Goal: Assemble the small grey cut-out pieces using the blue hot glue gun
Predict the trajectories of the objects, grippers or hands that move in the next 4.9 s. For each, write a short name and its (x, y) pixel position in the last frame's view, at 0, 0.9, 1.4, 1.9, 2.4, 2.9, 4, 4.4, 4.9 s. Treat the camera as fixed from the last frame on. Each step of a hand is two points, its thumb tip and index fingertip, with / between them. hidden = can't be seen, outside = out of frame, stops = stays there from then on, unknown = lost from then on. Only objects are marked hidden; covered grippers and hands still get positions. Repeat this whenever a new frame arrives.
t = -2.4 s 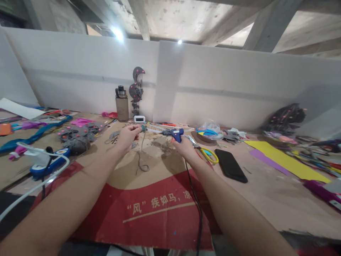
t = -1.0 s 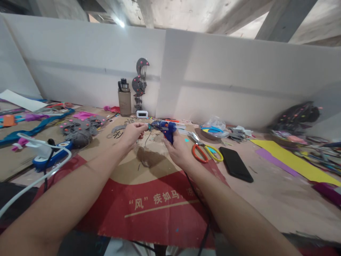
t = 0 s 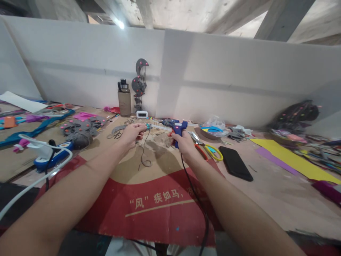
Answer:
small grey cut-out piece with yarn tail: (148, 127) (165, 133) (162, 138) (161, 136) (162, 135) (160, 134) (164, 135) stops
left hand: (149, 127)/(147, 128) (164, 135)/(162, 136) (164, 136)/(162, 137) (161, 136)/(158, 134) (162, 135)/(158, 135) (161, 134)/(156, 132) (165, 136)/(160, 132) (166, 137)/(165, 134) (167, 139)/(165, 137)
right hand: (172, 134)/(170, 133) (168, 133)/(166, 134) (166, 138)/(163, 135) (167, 139)/(165, 138) (166, 136)/(167, 139) (161, 138)/(164, 138) (170, 133)/(169, 142) (169, 131)/(169, 144) (169, 130)/(168, 146)

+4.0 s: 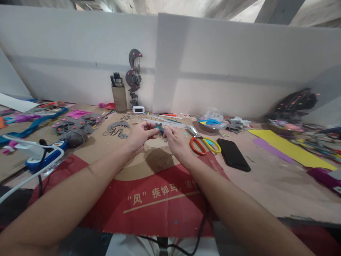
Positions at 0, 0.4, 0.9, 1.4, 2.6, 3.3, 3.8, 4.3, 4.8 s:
left hand: (161, 130)/(156, 127) (162, 131)/(161, 129) (163, 134)/(161, 132) (164, 136)/(163, 137) (160, 134)/(157, 136) stops
right hand: (166, 127)/(165, 137) (165, 125)/(165, 139) (165, 124)/(164, 141) (164, 126)/(165, 143) (161, 132)/(162, 135) (163, 132)/(164, 134) (160, 131)/(161, 134) (162, 134)/(163, 137) (162, 131)/(161, 133)

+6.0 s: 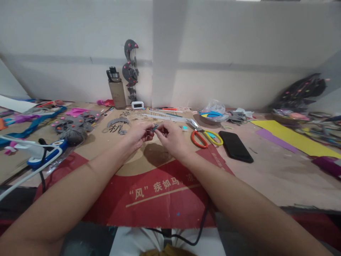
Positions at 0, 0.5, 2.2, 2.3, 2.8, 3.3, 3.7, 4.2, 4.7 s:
blue hot glue gun: hidden hidden hidden hidden (173, 132) (178, 114) (172, 105) (168, 108) (168, 109)
small grey cut-out piece with yarn tail: (154, 129) (158, 128) (159, 124) (158, 124) (152, 121) (152, 120) (144, 115) stops
left hand: (155, 127)/(153, 127) (158, 125)/(157, 128) (160, 124)/(158, 124) (159, 124)/(157, 124) (153, 120)/(150, 120) (152, 119)/(150, 119) (145, 113)/(143, 114) stops
right hand: (158, 130)/(158, 133) (160, 126)/(163, 127) (160, 124)/(163, 127) (159, 125)/(161, 127) (174, 123)/(179, 129) (176, 126)/(176, 125) (173, 123)/(171, 112) (168, 120)/(168, 112) (167, 120)/(166, 111)

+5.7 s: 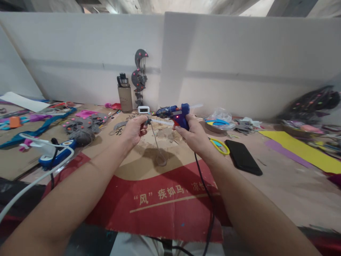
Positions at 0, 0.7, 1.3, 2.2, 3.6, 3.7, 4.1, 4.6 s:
blue hot glue gun: (177, 115) (179, 137) hidden hidden hidden hidden hidden hidden
small grey cut-out piece with yarn tail: (149, 121) (158, 124) (165, 132) stops
left hand: (149, 118)/(146, 120) (159, 123)/(157, 123) (166, 132)/(164, 133) (166, 130)/(161, 135) (168, 131)/(166, 133) stops
right hand: (176, 127)/(174, 118) (179, 133)/(184, 134) (168, 131)/(165, 131) (168, 128)/(169, 132) (169, 129)/(170, 130) (169, 129)/(170, 130) (171, 126)/(172, 128) (168, 132)/(170, 133)

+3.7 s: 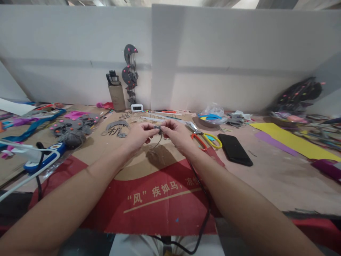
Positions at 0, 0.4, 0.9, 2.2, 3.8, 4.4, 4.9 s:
small grey cut-out piece with yarn tail: (160, 129) (161, 130) (159, 130) (153, 128) (139, 123) stops
black smartphone: (235, 149) (235, 149) (235, 149) (235, 149) (235, 149) (235, 149) (230, 138)
left hand: (160, 129)/(158, 131) (161, 129)/(159, 129) (159, 128)/(158, 130) (153, 125)/(150, 127) (139, 121)/(137, 123) stops
right hand: (161, 127)/(162, 128) (163, 124)/(165, 126) (160, 129)/(163, 131) (155, 135)/(154, 140) (218, 137)/(226, 134) (220, 146)/(238, 149) (222, 144)/(235, 147)

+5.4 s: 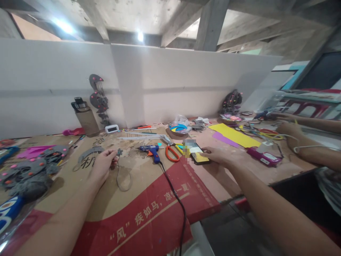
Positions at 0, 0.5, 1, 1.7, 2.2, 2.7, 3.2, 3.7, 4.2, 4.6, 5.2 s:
blue hot glue gun: (152, 151) (152, 151) (152, 151) (152, 151) (152, 151) (152, 151) (152, 151) (152, 151) (152, 151) (148, 152) (138, 139)
small grey cut-out piece with yarn tail: (119, 152) (120, 153) (119, 152) (119, 152) (118, 150) (120, 150) (123, 149) (109, 144) (99, 140) (101, 141) (108, 143)
left hand: (119, 151)/(117, 153) (120, 151)/(117, 153) (119, 150)/(117, 152) (119, 150)/(118, 151) (118, 149)/(116, 150) (120, 150)/(118, 151) (121, 149)/(120, 150) (109, 145)/(106, 146) (98, 142)/(95, 144) (101, 142)/(97, 144) (106, 144)/(106, 145)
right hand: (200, 153)/(201, 151) (198, 145)/(202, 150) (197, 151)/(201, 153) unknown

